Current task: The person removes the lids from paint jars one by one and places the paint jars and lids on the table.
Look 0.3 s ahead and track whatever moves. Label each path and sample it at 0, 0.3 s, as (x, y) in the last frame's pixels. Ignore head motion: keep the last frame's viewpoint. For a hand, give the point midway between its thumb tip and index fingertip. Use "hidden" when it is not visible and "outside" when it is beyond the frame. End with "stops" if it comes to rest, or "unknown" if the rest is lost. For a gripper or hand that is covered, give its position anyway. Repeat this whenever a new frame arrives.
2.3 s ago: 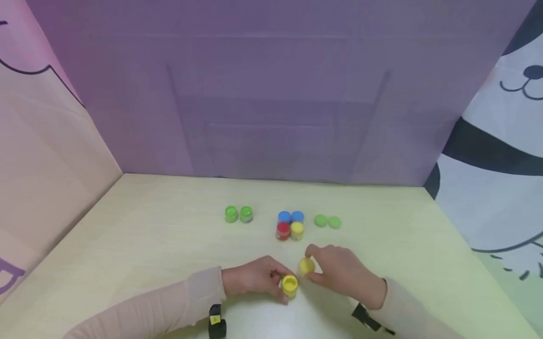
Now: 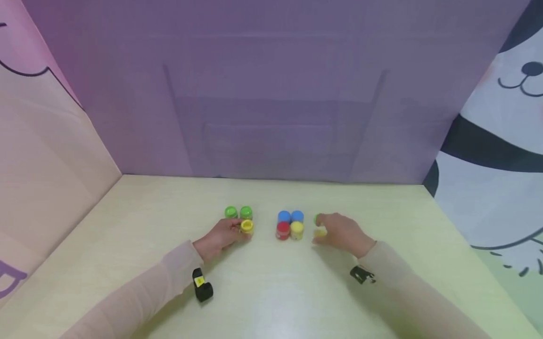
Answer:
right hand: (316, 234) (305, 232)

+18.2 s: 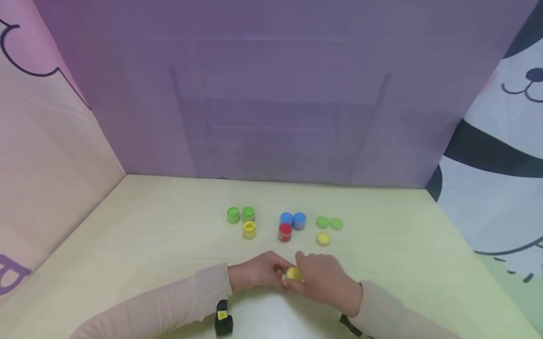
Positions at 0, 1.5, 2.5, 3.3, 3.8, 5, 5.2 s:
yellow paint jar: (290, 279) (292, 280) (292, 276) (260, 256) (236, 243) (232, 229) (232, 229)
yellow jar lid: (293, 274) (293, 274) (311, 262) (334, 244) (340, 237) stops
left hand: (297, 281) (296, 282) (297, 279) (264, 259) (243, 244) (236, 230) (236, 230)
right hand: (292, 274) (294, 281) (314, 267) (336, 245) (342, 240) (336, 238) (325, 238)

